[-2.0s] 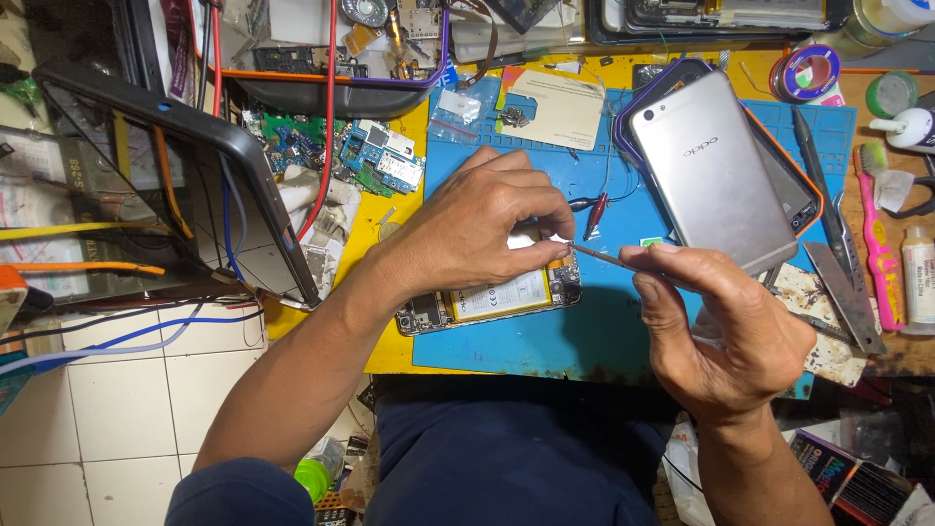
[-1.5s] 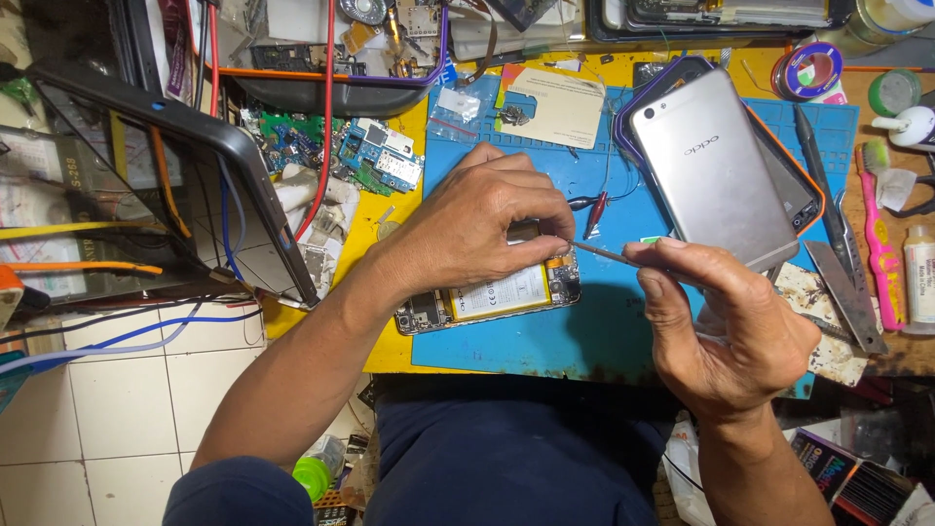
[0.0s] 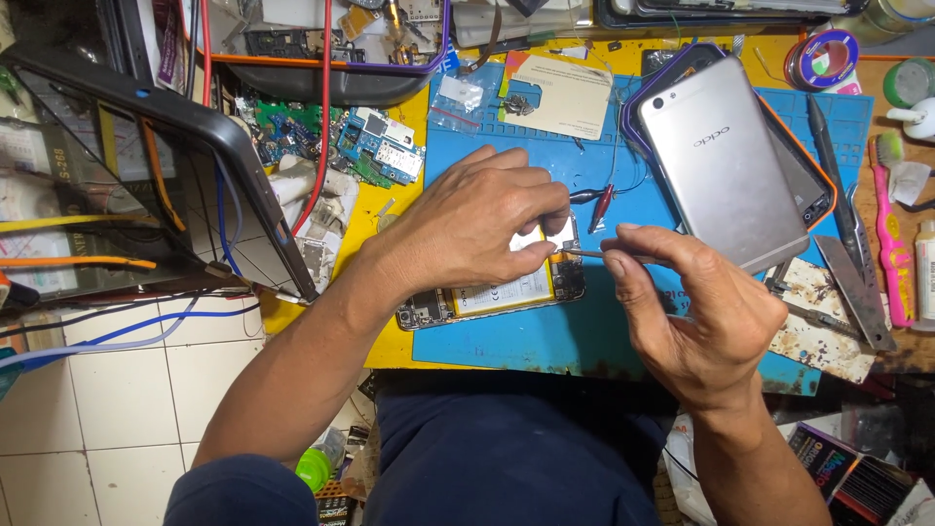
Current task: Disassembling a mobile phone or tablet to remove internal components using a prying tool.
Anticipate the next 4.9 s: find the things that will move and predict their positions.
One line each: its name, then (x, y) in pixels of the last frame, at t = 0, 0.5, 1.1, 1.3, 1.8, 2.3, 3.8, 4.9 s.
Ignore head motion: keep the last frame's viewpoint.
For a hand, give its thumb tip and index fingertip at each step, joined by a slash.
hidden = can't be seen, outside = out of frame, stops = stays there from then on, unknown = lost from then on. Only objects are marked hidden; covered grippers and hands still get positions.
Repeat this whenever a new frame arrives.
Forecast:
thin metal screwdriver: (611, 256) (608, 256) (587, 254) (583, 252) (580, 251) (590, 248) (589, 247) (607, 255)
left hand: (543, 244)/(546, 236) (546, 239)/(545, 236) (546, 245)/(547, 238) (552, 245)/(544, 236) (568, 266)/(576, 235) (569, 260)/(581, 252) (566, 254)/(584, 244) (553, 263)/(556, 233)
right hand: (611, 249)/(633, 231) (607, 249)/(624, 229) (592, 248)/(606, 221) (597, 254)/(595, 214) (593, 246)/(593, 224) (583, 253)/(596, 242) (589, 248)/(595, 243) (581, 236)/(621, 256)

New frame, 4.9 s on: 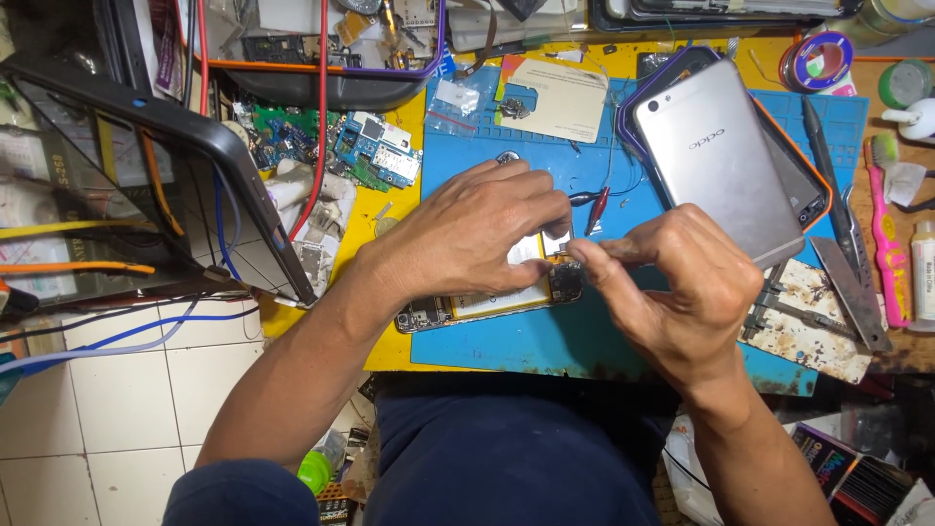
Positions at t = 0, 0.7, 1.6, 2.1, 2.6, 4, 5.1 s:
thin metal screwdriver: (602, 257) (614, 182) (623, 252) (672, 256) (626, 258) (601, 260) (587, 259)
red and black alligator clip lead: (596, 203) (596, 203) (604, 232) (584, 225) stops
left hand: (549, 265)/(551, 236) (558, 285)/(552, 232) (557, 268)/(543, 253) (558, 220)/(544, 209) (582, 239)/(598, 199) (550, 195)/(528, 188) (615, 276)/(591, 246)
right hand: (575, 239)/(616, 258) (590, 224)/(617, 210) (636, 271)/(629, 238) (692, 271)/(703, 281) (643, 276)/(645, 279) (593, 265)/(595, 251) (578, 256)/(599, 272)

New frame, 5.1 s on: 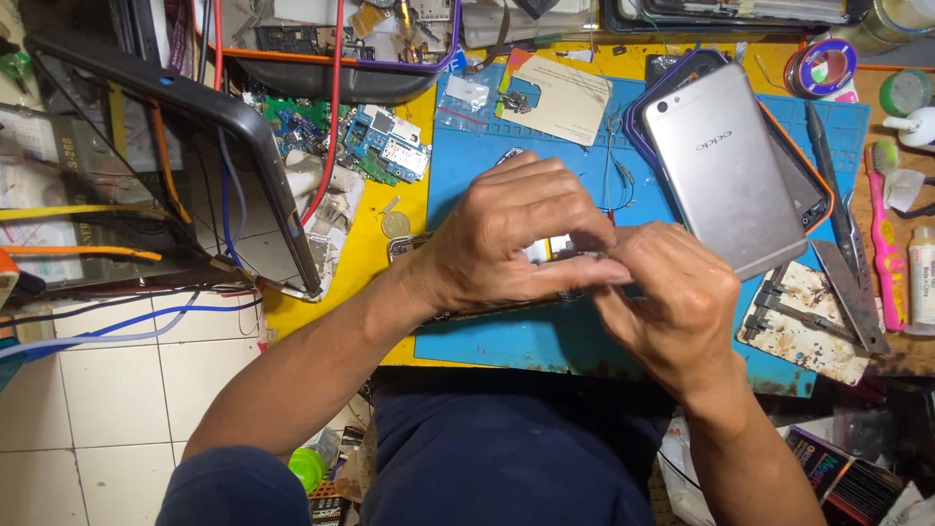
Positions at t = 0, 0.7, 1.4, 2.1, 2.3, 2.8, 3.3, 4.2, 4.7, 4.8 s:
thin metal screwdriver: (599, 256) (606, 261) (613, 252) (603, 252) (599, 250) (589, 248) (580, 253) (684, 246) (682, 234) (672, 227)
left hand: (629, 272)/(606, 242) (639, 283)/(629, 263) (576, 250)/(563, 238) (557, 291)/(558, 266) (549, 289)/(553, 277) (541, 296)/(542, 294) (540, 297)/(547, 287) outside/(599, 525) unknown
right hand: (589, 253)/(609, 269) (591, 246)/(607, 270) (589, 256)/(594, 245) (602, 250)/(626, 223) (605, 245)/(627, 206) (606, 250)/(608, 205) (598, 243)/(595, 219) (688, 243)/(706, 230) (700, 244)/(725, 231) (687, 238)/(710, 227)

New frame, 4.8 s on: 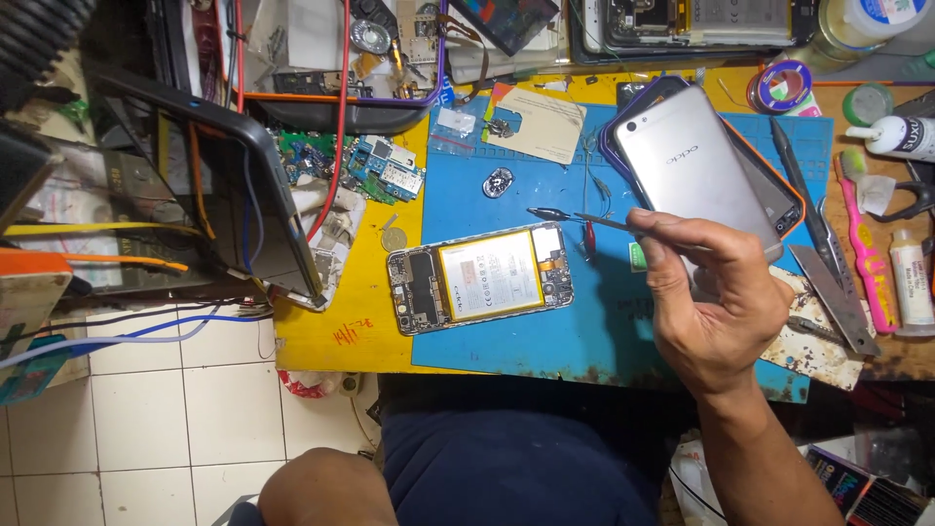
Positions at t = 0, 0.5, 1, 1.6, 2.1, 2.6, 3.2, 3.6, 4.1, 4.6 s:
thin metal screwdriver: (631, 228) (569, 218) (623, 192) (650, 188) (630, 204) (628, 205) (627, 214) (616, 266) (591, 309) (582, 309)
right hand: (646, 237)/(663, 225) (577, 222)/(574, 203) (644, 188)/(655, 184) (684, 186)/(700, 180) (656, 213)/(672, 207) (659, 212)/(673, 206) (647, 213)/(665, 205) (624, 269)/(640, 245) (588, 312)/(596, 288) (578, 310)/(583, 289)

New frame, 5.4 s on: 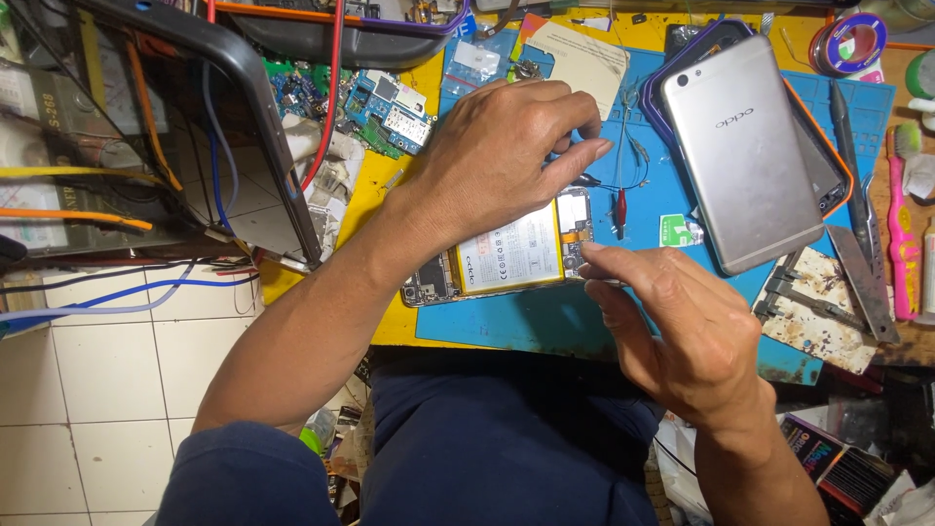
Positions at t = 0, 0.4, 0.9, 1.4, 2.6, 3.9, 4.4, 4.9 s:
thin metal screwdriver: (606, 282) (644, 288) (643, 292) (624, 353) (452, 305) (409, 320) (426, 318) (424, 322)
left hand: (602, 148)/(579, 143) (603, 136)/(591, 133) (492, 271)/(489, 212) (560, 355)/(552, 343) (439, 305)/(399, 257) (435, 313)/(424, 262) (424, 329)/(431, 317) (430, 346)/(437, 309)
right hand: (593, 282)/(591, 249) (646, 280)/(669, 258) (653, 293)/(683, 253) (657, 342)/(681, 306) (450, 306)/(445, 283) (428, 332)/(402, 304) (433, 331)/(402, 298) (396, 352)/(422, 329)

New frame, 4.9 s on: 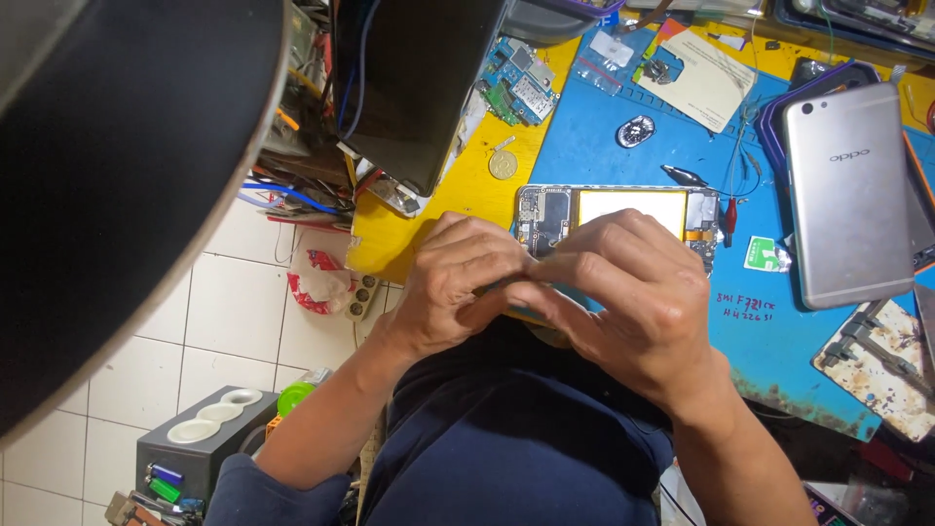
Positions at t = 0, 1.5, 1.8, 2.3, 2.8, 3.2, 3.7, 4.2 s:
thin metal screwdriver: (532, 270) hidden (548, 275) (592, 229) (569, 256) (721, 164) (691, 110) (702, 99)
left hand: (533, 294)/(532, 268) (528, 286)/(525, 268) (531, 296)/(529, 224) (525, 273)/(540, 235) (530, 270)/(539, 232) (531, 273)/(539, 228) (622, 179)/(622, 128) (636, 138)/(639, 106)
right hand: (507, 288)/(536, 272) (541, 290)/(518, 271) (509, 291)/(546, 287) (566, 254)/(584, 269) (593, 248)/(583, 246) (741, 209)/(722, 158) (683, 135)/(677, 92) (694, 107)/(699, 76)

